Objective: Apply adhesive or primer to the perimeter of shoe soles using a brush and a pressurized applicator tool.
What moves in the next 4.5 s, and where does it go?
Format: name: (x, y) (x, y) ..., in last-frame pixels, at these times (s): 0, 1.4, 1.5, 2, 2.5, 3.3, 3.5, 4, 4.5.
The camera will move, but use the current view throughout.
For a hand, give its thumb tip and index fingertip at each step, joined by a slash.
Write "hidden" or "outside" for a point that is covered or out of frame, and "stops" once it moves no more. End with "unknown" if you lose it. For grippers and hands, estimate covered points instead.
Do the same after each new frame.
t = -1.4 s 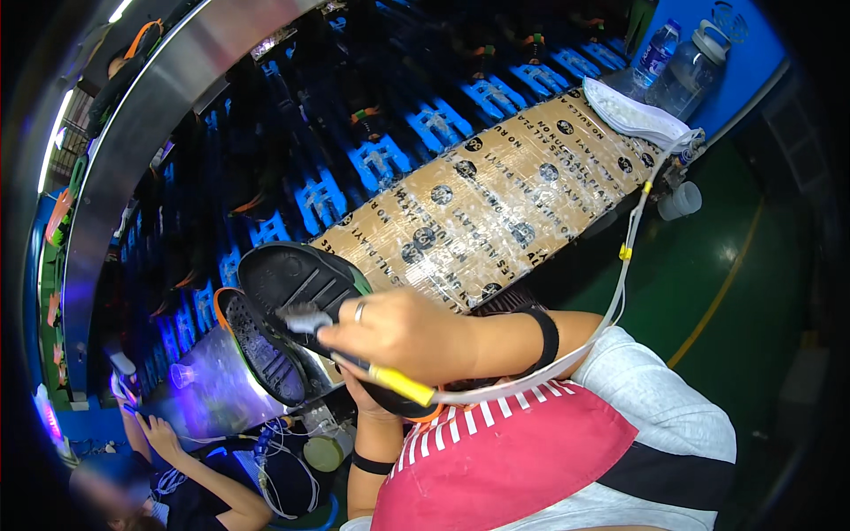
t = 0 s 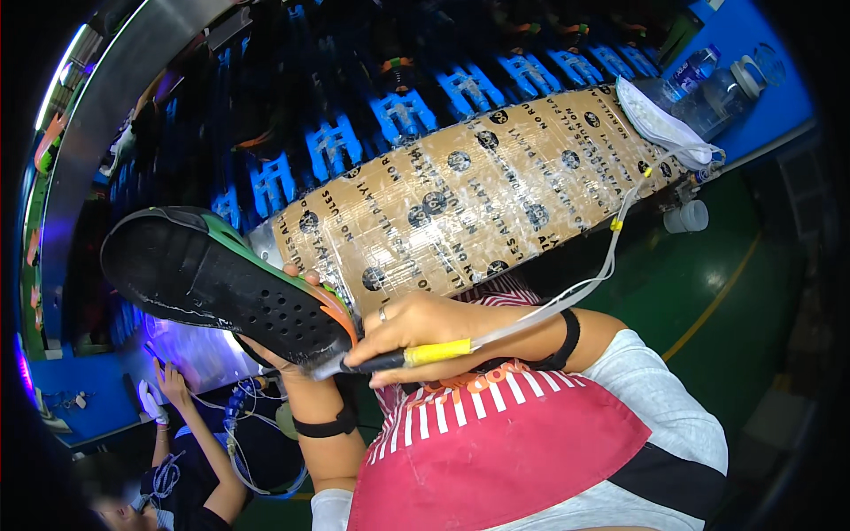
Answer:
glue brush with yellow-taped handle and hose: (388, 360) (417, 367) (423, 368) (411, 325) (453, 246) (381, 239) (354, 265) (343, 270) (335, 301)
black sole with orange and green trim: (228, 285) (373, 267) (375, 270) (348, 232) (309, 295) hidden hidden hidden hidden
left hand: (234, 330)/(262, 268) (331, 275)/(359, 275) (334, 277)/(360, 280) (307, 251)/(339, 249) (256, 334)/(290, 279) unknown
right hand: (379, 384)/(353, 363) (411, 363)/(385, 367) (417, 371)/(392, 372) (401, 351)/(377, 333) (445, 260)/(430, 240) (360, 241)/(364, 222) (335, 268)/(339, 250) (329, 282)/(326, 262) (329, 315)/(327, 301)

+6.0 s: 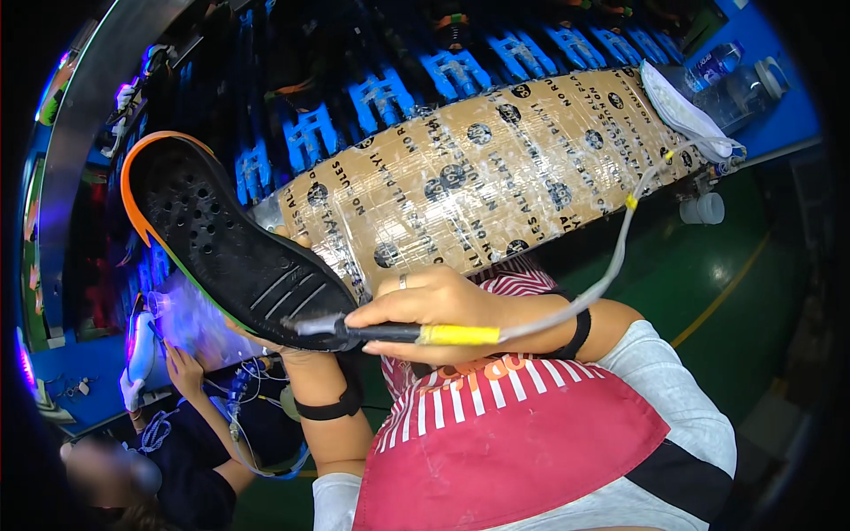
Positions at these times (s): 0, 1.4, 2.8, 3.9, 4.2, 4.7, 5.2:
glue brush with yellow-taped handle and hose: (393, 332) (417, 360) (475, 226) (509, 136) (509, 139) (504, 148) (494, 155)
black sole with orange and green trim: (232, 252) (378, 247) (393, 253) (313, 239) (104, 247) hidden hidden
left hand: (224, 315)/(253, 230) (293, 259)/(341, 240) (337, 246)/(378, 238) (280, 314)/(232, 292) unknown
right hand: (378, 352)/(357, 330) (422, 354)/(388, 362) (454, 245)/(442, 227) (510, 135)/(502, 123) (510, 139)/(501, 127) (497, 147)/(489, 133) (484, 158)/(477, 143)

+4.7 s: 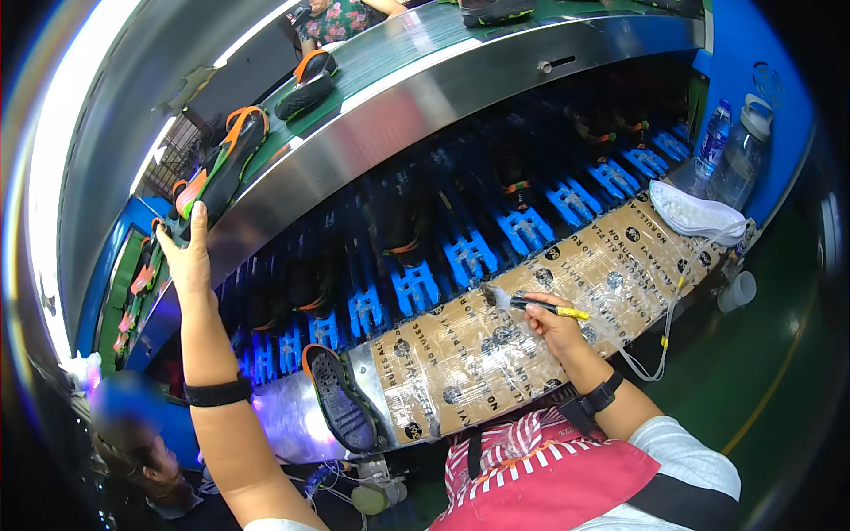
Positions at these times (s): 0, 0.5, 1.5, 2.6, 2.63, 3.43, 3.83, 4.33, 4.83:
black sole with orange and green trim: (235, 162) (188, 194) (188, 194) (188, 194) (188, 194) (188, 194) (188, 194) (188, 194) hidden
black sole with orange and green trim: (343, 400) (343, 400) (343, 400) (343, 400) (343, 400) (337, 399) (312, 393) (171, 363) (171, 226)
black sole with orange and green trim: (190, 194) (195, 179) (190, 187) (431, 363) stops
left hand: (199, 201)/(166, 213) (223, 167)/(176, 177) (193, 199)/(177, 194) (465, 430)/(447, 415) (458, 431)/(436, 417) (367, 433)/(337, 440) (301, 431)/(285, 433) (145, 459)/(141, 435) (157, 263)/(145, 271)

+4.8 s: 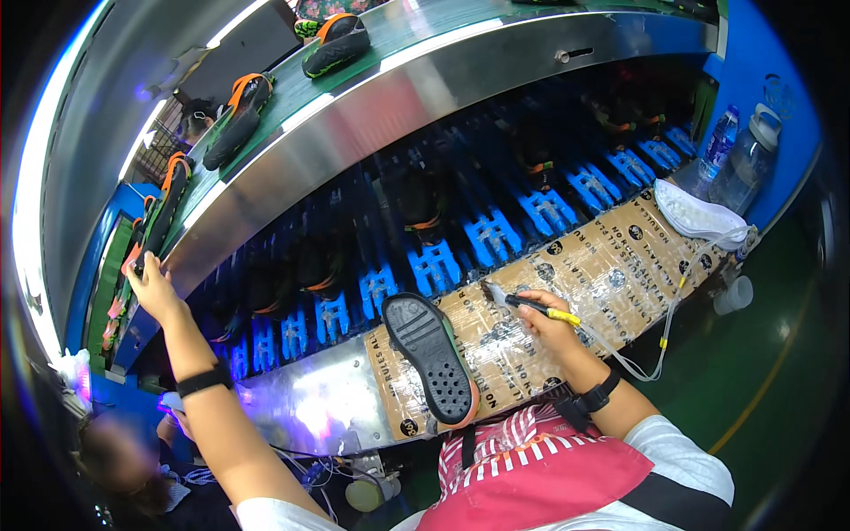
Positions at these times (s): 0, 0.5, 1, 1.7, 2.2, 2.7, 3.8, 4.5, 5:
glue brush with yellow-taped handle and hose: (531, 304) (533, 304) (533, 303) (492, 382) (446, 439) (443, 419) (452, 422) (457, 428) (471, 448)
black sole with orange and green trim: (432, 358) (428, 358) (420, 369) (430, 387) (423, 382) (409, 384) (388, 376) (351, 379) (340, 365)
left hand: (148, 255)/(137, 262) (431, 401)/(408, 382) (396, 396)/(437, 382) (420, 398)/(455, 382) (421, 408)/(454, 390) (405, 411)/(437, 393) (384, 406)/(423, 381) (351, 401)/(379, 367) (339, 404)/(385, 364)
right hand: (522, 309)/(519, 298) (526, 307)/(522, 296) (530, 302)/(525, 293) (476, 390)/(469, 372) (432, 431)/(420, 418) (435, 427)/(423, 413) (438, 429)/(430, 417) (442, 449)/(429, 432) (459, 462)/(440, 448)

